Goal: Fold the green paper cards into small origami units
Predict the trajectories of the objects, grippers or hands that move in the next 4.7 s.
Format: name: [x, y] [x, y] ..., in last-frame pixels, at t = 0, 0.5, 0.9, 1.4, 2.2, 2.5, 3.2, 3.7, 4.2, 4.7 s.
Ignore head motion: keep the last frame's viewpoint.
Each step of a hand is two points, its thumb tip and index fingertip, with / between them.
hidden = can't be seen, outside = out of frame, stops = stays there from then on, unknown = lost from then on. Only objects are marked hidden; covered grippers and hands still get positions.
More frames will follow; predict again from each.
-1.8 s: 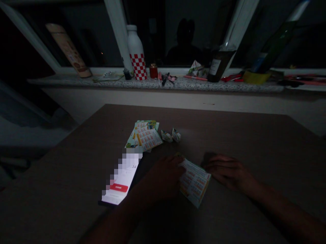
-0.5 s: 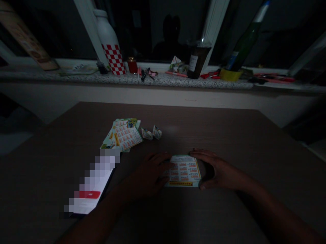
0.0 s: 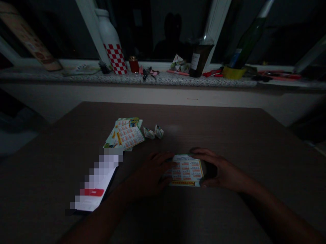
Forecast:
left hand: [169, 180]/[178, 165] [169, 180]/[178, 165] [171, 180]/[179, 165] [180, 182]/[186, 168] [169, 173]/[175, 158] [172, 174]/[176, 159] stops
right hand: [201, 186]/[191, 157] [204, 155]/[199, 147] [200, 160]/[198, 148] [193, 172]/[186, 155] [192, 175]/[184, 162] [191, 175]/[184, 164] [189, 175]/[182, 165] [188, 175]/[181, 164] [187, 175]/[179, 163] [187, 174]/[178, 166]

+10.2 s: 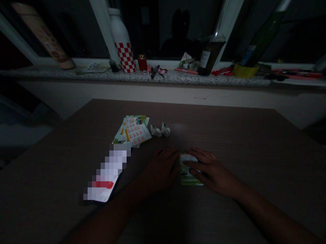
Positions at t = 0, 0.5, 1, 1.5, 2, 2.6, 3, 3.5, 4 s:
left hand: [178, 168]/[181, 154] [179, 167]/[181, 155] [184, 173]/[187, 168] [184, 173]/[188, 171] [184, 174]/[186, 173] [183, 174]/[190, 171] stops
right hand: [194, 172]/[184, 164] [194, 172]/[184, 165] [194, 171]/[184, 164] [195, 172]/[188, 170] [202, 172]/[198, 172] [204, 171]/[199, 170] [203, 167]/[199, 166] [202, 161]/[196, 159] [199, 159]/[196, 156]

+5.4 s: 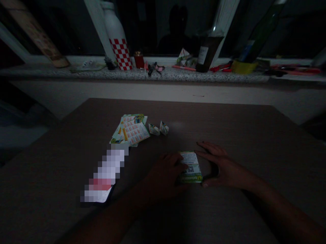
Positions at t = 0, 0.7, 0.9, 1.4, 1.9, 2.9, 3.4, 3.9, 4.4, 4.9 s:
green printed paper card: [190, 167] [193, 161] [194, 159] [192, 163] [188, 168] [191, 166] [194, 167] [195, 160] [194, 159] [194, 169]
left hand: [188, 188]/[189, 168] [182, 165]/[185, 164] [180, 164]/[182, 162] [189, 171]/[189, 168] [192, 175]/[192, 173] [185, 166]/[186, 161] [190, 175]/[190, 177] [185, 170]/[185, 171] [180, 161]/[180, 161] [177, 156]/[177, 159]
right hand: [204, 186]/[195, 153] [201, 172]/[197, 161] [206, 161]/[203, 159] [200, 169]/[197, 167] [196, 175]/[196, 178] [202, 171]/[201, 175] [203, 166]/[202, 167] [214, 156]/[214, 156] [209, 159]/[209, 159] [212, 172]/[204, 174]

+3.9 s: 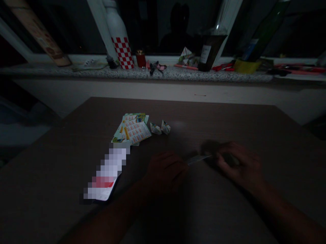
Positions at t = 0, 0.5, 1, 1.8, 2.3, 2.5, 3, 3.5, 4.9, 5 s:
green printed paper card: [197, 159] [196, 158] [196, 169] [200, 173] [201, 173] [201, 173] [200, 175] [200, 174] [197, 169] [196, 168]
left hand: [187, 170]/[187, 170] [182, 160]/[182, 160] [179, 155]/[179, 158] [189, 163]/[192, 165] [193, 168]/[194, 169] [193, 168]/[194, 169] [192, 167]/[193, 171] [192, 167]/[194, 171] [191, 172]/[197, 172] [190, 171]/[195, 171]
right hand: [216, 156]/[216, 156] [211, 159]/[211, 158] [215, 172]/[207, 174] [198, 177]/[198, 167] [196, 173]/[199, 168] [196, 173]/[199, 168] [197, 171]/[198, 169] [199, 169]/[200, 169] [202, 172]/[199, 172] [202, 170]/[201, 169]

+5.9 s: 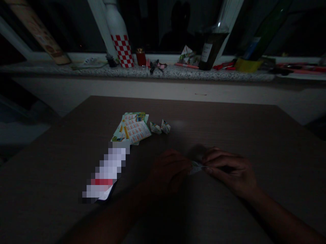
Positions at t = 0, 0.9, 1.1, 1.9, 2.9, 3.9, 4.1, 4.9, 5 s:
green printed paper card: [196, 167] [196, 170] [196, 170] [193, 168] [194, 172] [194, 173] [194, 172] [194, 161] [192, 161]
left hand: [189, 170]/[196, 170] [194, 175]/[197, 173] [194, 175]/[197, 174] [193, 174]/[194, 163] [193, 169]/[197, 169] [194, 170]/[197, 170] [193, 171]/[198, 171] [187, 167]/[191, 165] [189, 170]/[193, 167]
right hand: [207, 169]/[205, 171] [202, 176]/[198, 175] [201, 176]/[196, 177] [204, 172]/[200, 172] [202, 171]/[198, 171] [200, 173]/[197, 174] [200, 174]/[199, 176] [201, 165]/[203, 169] [201, 168]/[198, 169]

